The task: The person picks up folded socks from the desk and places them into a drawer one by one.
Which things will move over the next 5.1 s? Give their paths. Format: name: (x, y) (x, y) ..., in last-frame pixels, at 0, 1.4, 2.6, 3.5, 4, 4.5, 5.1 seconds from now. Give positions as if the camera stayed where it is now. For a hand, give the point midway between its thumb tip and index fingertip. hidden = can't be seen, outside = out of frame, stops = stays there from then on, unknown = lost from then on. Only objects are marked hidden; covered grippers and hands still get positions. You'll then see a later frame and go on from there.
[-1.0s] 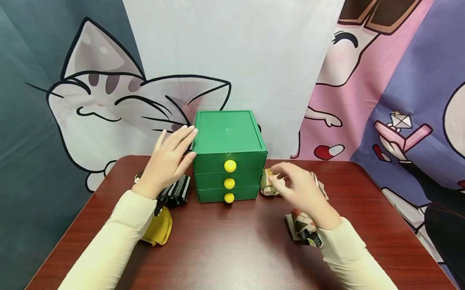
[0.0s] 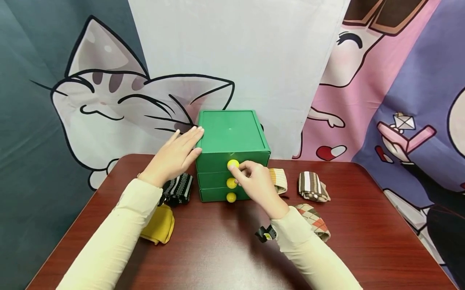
green drawer with yellow knob: (233, 163) (238, 199) (237, 203) stops
cream socks with orange and green stripes: (277, 180) (277, 180) (277, 180) (277, 180) (280, 182) (280, 180) (287, 170)
right hand: (231, 172) (238, 216) (295, 190) (285, 178) (276, 179) (278, 176) (292, 163)

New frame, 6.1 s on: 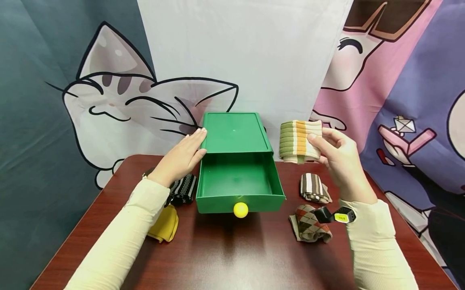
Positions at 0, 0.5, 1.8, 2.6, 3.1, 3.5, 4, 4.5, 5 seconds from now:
cream socks with orange and green stripes: (300, 142) (267, 144) (220, 179) stops
right hand: (310, 134) (276, 134) (228, 173) (244, 159) (293, 149) (316, 160) (323, 176) (321, 184) (317, 188)

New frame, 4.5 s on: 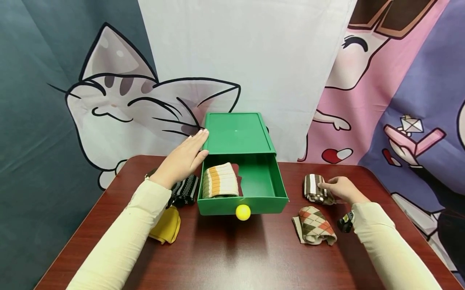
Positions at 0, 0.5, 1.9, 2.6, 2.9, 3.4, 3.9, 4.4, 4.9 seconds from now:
brown and white striped socks: (317, 188) (315, 189) (316, 169) (308, 151) (292, 152) (264, 164) (256, 176) stops
right hand: (325, 185) (321, 189) (322, 164) (317, 145) (301, 145) (273, 156) (262, 168) (266, 167) (271, 171)

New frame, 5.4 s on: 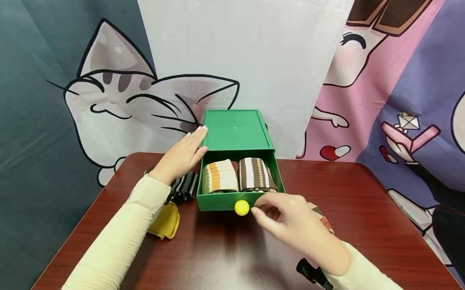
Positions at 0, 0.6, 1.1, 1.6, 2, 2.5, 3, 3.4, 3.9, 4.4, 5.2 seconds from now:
green drawer with yellow knob: (242, 200) (241, 198) (241, 177) (238, 162) stops
green drawer with yellow knob: hidden hidden hidden (235, 178) (235, 178) (235, 178) (236, 177) (236, 180) (238, 197) (239, 219) (240, 227)
right hand: (255, 214) (244, 216) (242, 191) (240, 172) (240, 169) (242, 176) (236, 186) (235, 190) (239, 212) (240, 235) (246, 243)

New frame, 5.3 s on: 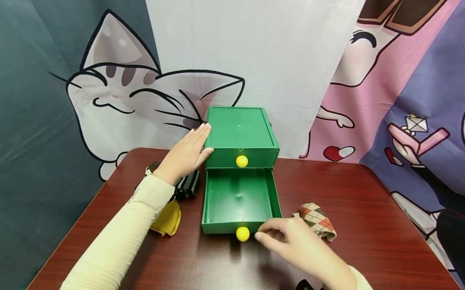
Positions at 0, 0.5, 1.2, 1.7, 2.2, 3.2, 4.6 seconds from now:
argyle patterned socks: (316, 220) (316, 220) (311, 221) (309, 220) (304, 217) (306, 195) (267, 188)
right hand: (256, 239) (302, 203) (318, 215) (312, 219) (310, 216) (311, 193) (269, 185)

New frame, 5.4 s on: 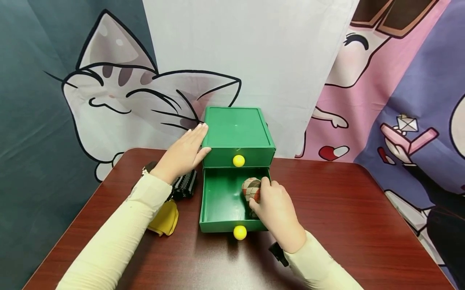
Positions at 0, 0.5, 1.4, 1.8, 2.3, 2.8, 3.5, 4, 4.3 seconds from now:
right hand: (256, 195) (259, 196) (266, 195) (281, 172) (272, 150) (266, 144) stops

